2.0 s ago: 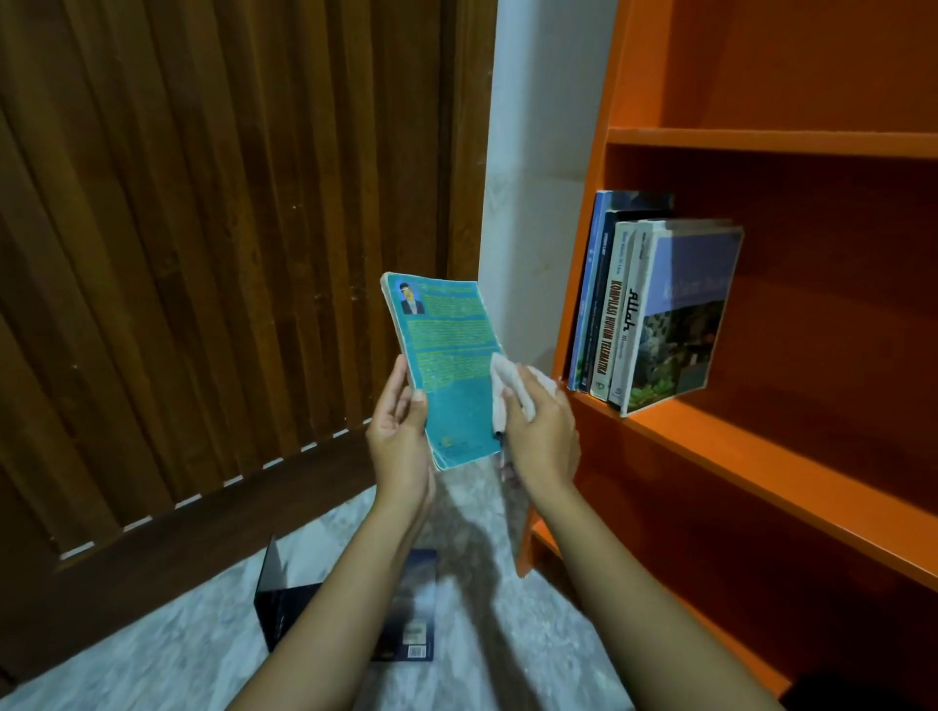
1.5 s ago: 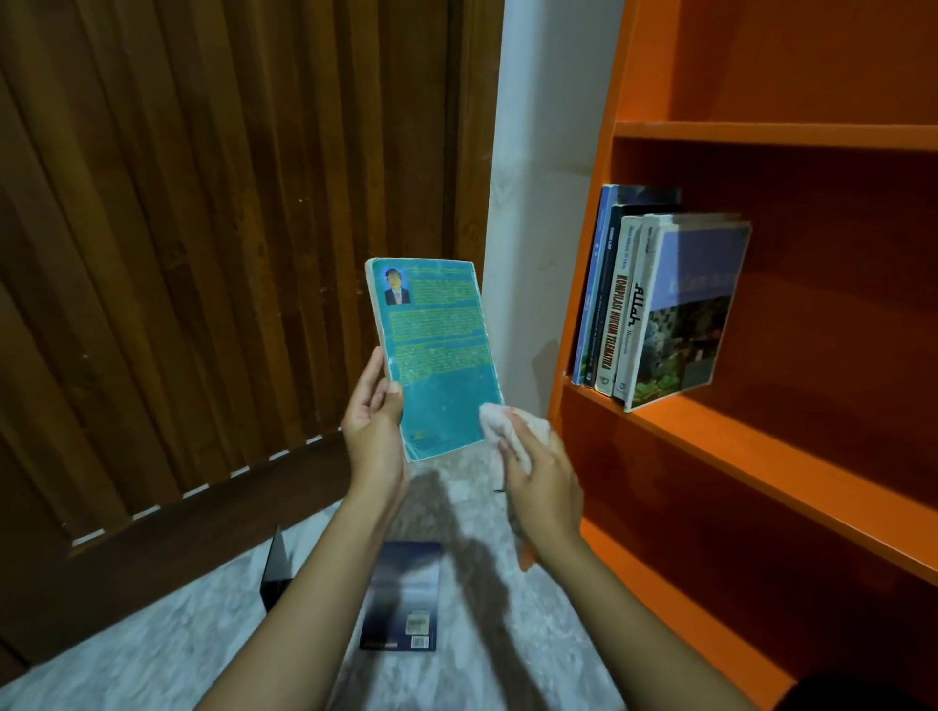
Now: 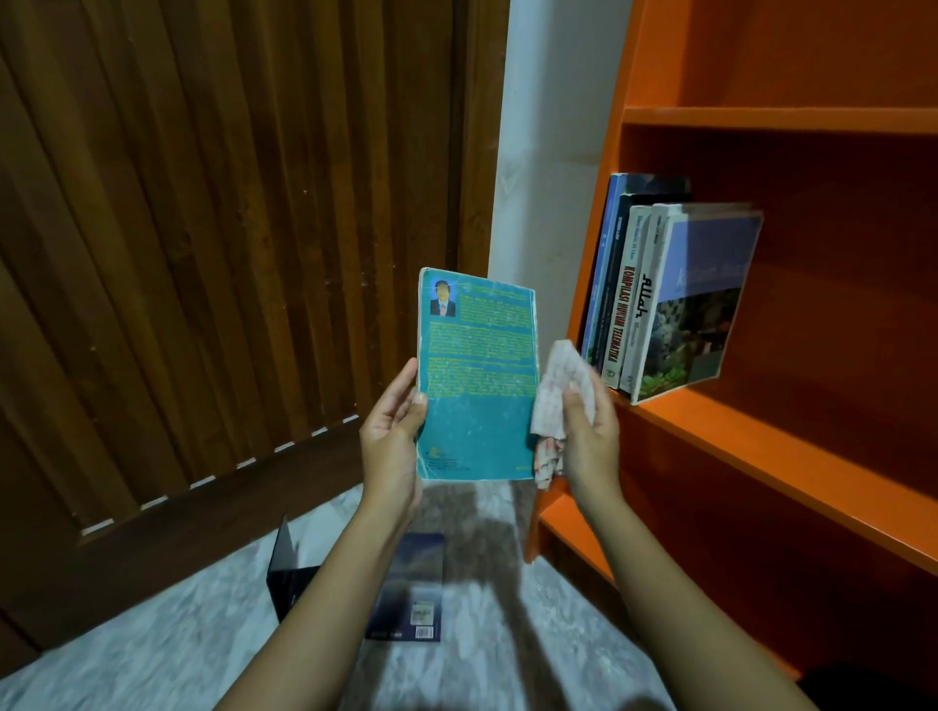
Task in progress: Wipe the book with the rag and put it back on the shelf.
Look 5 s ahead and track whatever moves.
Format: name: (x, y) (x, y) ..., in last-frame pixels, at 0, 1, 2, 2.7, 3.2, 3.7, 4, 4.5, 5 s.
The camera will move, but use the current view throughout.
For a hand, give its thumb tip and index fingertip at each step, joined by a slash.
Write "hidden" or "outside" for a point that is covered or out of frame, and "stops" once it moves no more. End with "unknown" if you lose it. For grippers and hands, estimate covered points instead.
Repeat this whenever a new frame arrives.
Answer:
teal paperback book: (476, 378) (472, 400) (449, 442) (457, 427) (435, 412) (417, 420) (496, 411) (646, 354) (666, 346)
white rag with red pattern: (558, 403) (512, 419) (508, 427) (500, 404) (490, 457) (493, 496) (567, 416) (742, 340) (739, 326)
left hand: (424, 397)/(416, 360) (467, 356)/(452, 318) (369, 351)/(366, 324) (389, 338)/(399, 323) (361, 348)/(368, 334) (329, 368)/(332, 353) (447, 312)/(459, 298) (704, 239)/(667, 199) (702, 272)/(681, 212)
right hand: (564, 387)/(569, 360) (517, 443)/(512, 376) (512, 403)/(520, 370) (499, 386)/(499, 364) (488, 446)/(487, 421) (491, 487)/(489, 461) (570, 381)/(571, 359) (753, 301)/(740, 300) (748, 305)/(764, 288)

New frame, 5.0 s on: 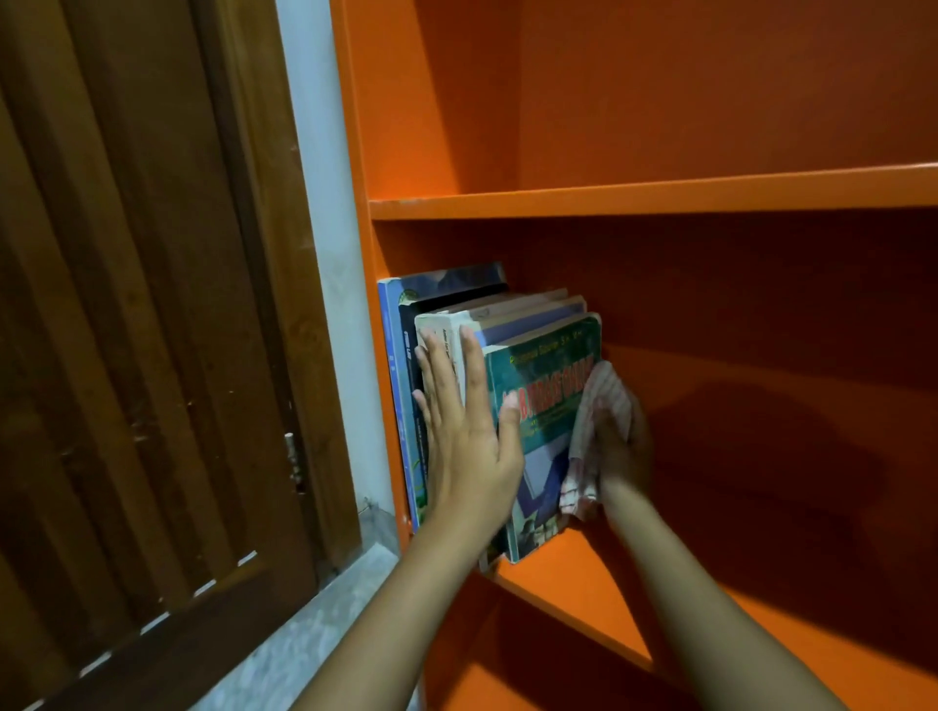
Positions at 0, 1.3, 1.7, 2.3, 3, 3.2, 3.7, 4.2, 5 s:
teal paperback book: (545, 437) (573, 408) stops
white rag with red pattern: (592, 432) (416, 503) outside outside outside outside outside (264, 632) outside
left hand: (515, 394)/(460, 328) (294, 516)/(288, 470) outside outside outside outside outside outside outside
right hand: (596, 406)/(608, 382) (406, 482)/(415, 432) outside outside outside outside outside/(295, 709) (251, 557)/(250, 502) outside

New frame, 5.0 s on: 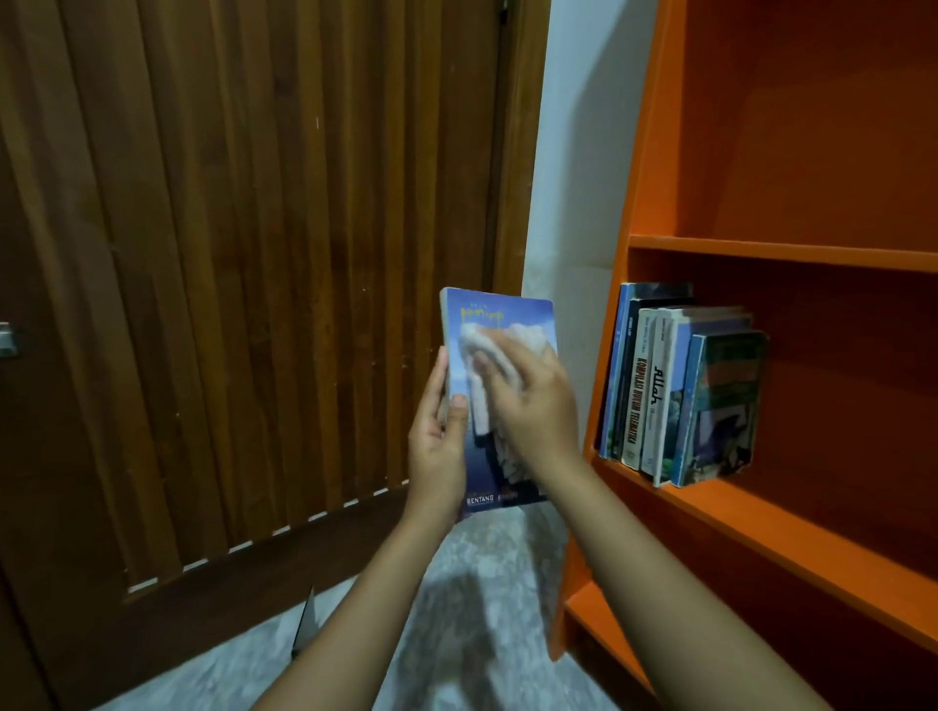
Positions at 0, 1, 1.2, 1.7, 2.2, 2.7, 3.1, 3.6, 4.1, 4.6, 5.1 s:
blue-purple paperback book: (501, 399) (458, 425) (478, 436) (500, 454) (504, 472) (488, 471) (508, 538) (526, 534) (492, 486) (482, 478) (662, 427)
white rag with red pattern: (498, 374) (544, 497) (552, 479) (549, 501) (541, 505) (517, 532) (528, 512) (539, 488) (530, 534) (556, 553) (700, 474)
left hand: (465, 389)/(450, 344) (424, 424)/(404, 395) (438, 432)/(422, 402) (459, 447)/(444, 409) (493, 452)/(480, 416) (487, 457)/(464, 428) (471, 459)/(464, 426) (480, 448)/(480, 422) (433, 432)/(428, 412) (420, 427)/(412, 410) (601, 368)/(604, 352)
right hand: (482, 354)/(482, 328) (536, 488)/(537, 466) (550, 447)/(550, 428) (537, 465)/(557, 427) (528, 498)/(541, 452) (505, 542)/(504, 496) (530, 462)/(528, 446) (532, 449)/(536, 430) (520, 500)/(522, 481) (545, 530)/(544, 510) (697, 428)/(704, 409)

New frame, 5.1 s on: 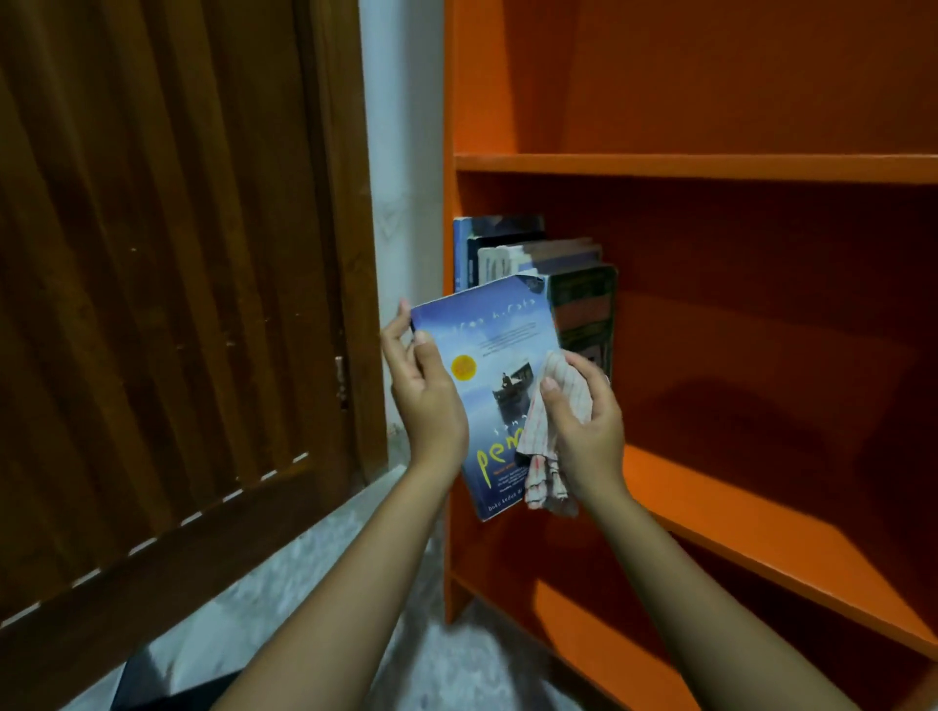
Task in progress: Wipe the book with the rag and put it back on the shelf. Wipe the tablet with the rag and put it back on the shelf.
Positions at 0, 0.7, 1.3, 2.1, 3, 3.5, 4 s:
blue-purple paperback book: (494, 393) (587, 351) (582, 354) (594, 345) stops
white rag with red pattern: (550, 432) (608, 391) (599, 400) (476, 367) (285, 653) (320, 561) (355, 446)
black L-shaped metal bookend (tablet): (158, 689) (158, 689) (158, 689) (158, 689) (176, 689) (230, 567) (259, 491)
left hand: (423, 324)/(423, 303) (567, 324)/(549, 270) (567, 330)/(548, 271) (376, 361)/(368, 329) (148, 646)/(135, 621) (185, 542)/(171, 508) (223, 441)/(214, 392)
right hand: (545, 381)/(552, 358) (615, 350)/(624, 336) (612, 360)/(618, 350) (473, 337)/(472, 315) (277, 624)/(288, 629) (318, 540)/(316, 528) (352, 425)/(353, 412)

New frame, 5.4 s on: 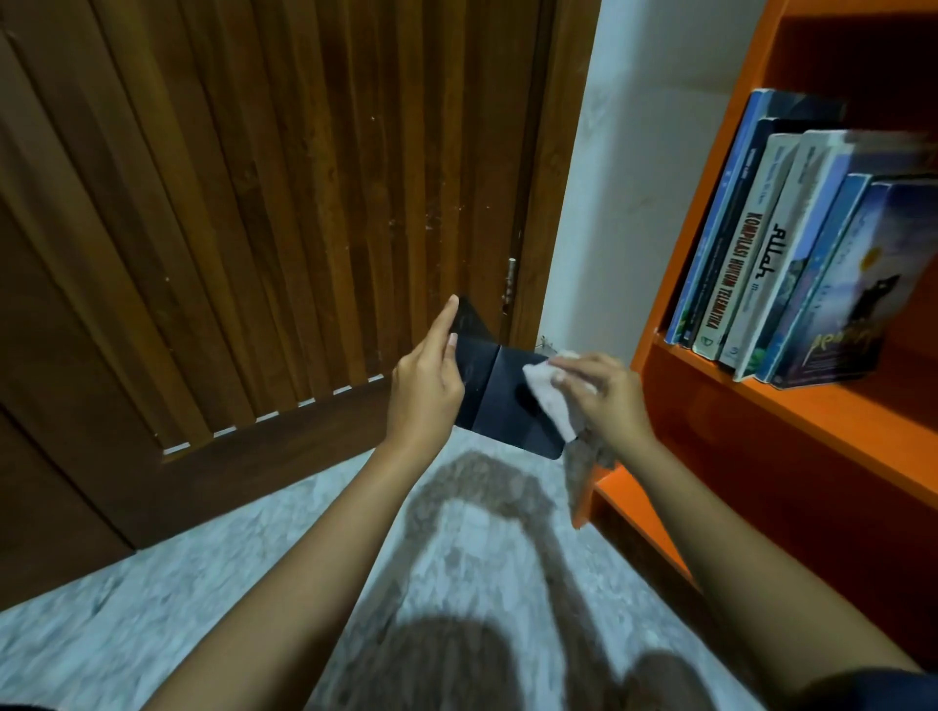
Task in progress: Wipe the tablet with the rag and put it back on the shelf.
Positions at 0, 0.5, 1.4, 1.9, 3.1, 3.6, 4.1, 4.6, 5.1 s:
white rag with red pattern: (558, 402) (540, 469) (542, 369) (517, 343) (471, 403) (492, 427) (496, 413) (556, 397) (581, 385)
black L-shaped metal bookend (tablet): (495, 388) (495, 370) (560, 390) (593, 398) (564, 387) (553, 390) (562, 398) (508, 403) (513, 394)
left hand: (454, 342)/(453, 293) (438, 341)/(424, 300) (470, 348)/(456, 309) (476, 329)/(473, 290) (438, 347)/(442, 321) (440, 366)/(436, 328) (450, 367)/(443, 338) (481, 354)/(466, 323) (476, 359)/(460, 312)
right hand: (557, 374)/(549, 360) (526, 440)/(515, 430) (569, 347)/(574, 328) (517, 329)/(536, 295) (473, 402)/(464, 367) (493, 430)/(489, 382) (484, 428)/(494, 381) (559, 359)/(571, 341) (596, 332)/(601, 317)

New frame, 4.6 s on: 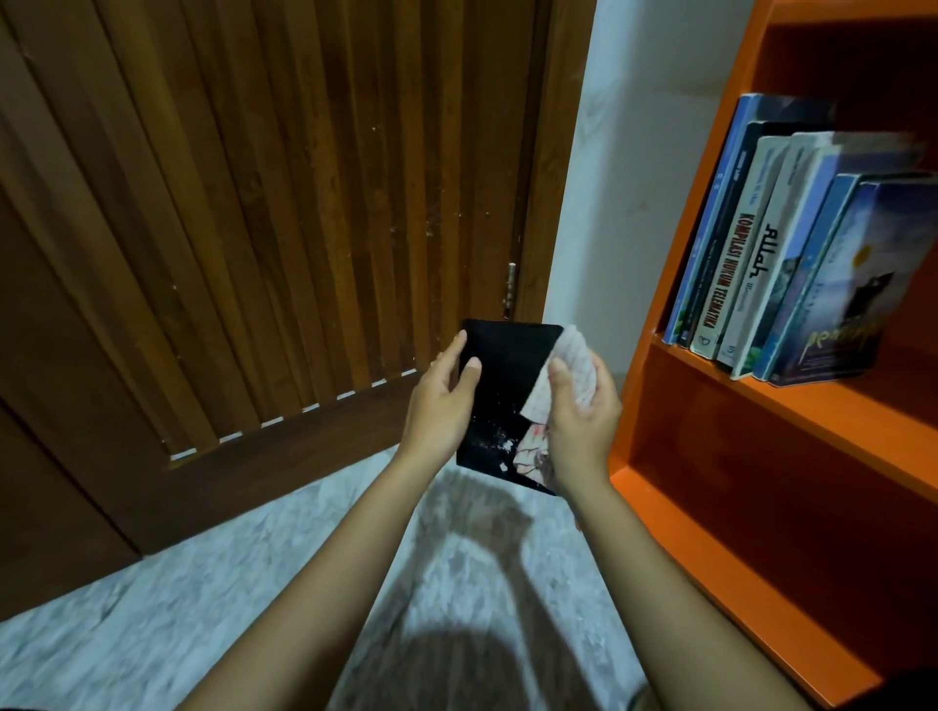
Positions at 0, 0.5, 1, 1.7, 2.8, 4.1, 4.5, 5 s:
white rag with red pattern: (555, 396) (580, 384) (536, 350) (486, 335) (514, 432) (476, 449) (517, 455) (523, 432)
black L-shaped metal bookend (tablet): (506, 399) (509, 392) (500, 391) (486, 418) (483, 373) (462, 368) (456, 357) (472, 402)
left hand: (481, 354)/(466, 325) (476, 359)/(460, 314) (477, 364)/(468, 316) (464, 363)/(454, 315) (459, 354)/(446, 313) (420, 345)/(417, 306) (405, 334)/(397, 298) (444, 372)/(425, 349)
right hand: (557, 358)/(569, 341) (593, 331)/(599, 317) (543, 309)/(543, 288) (472, 334)/(461, 305) (496, 424)/(499, 396) (475, 466)/(450, 452) (513, 436)/(494, 420) (524, 399)/(520, 384)

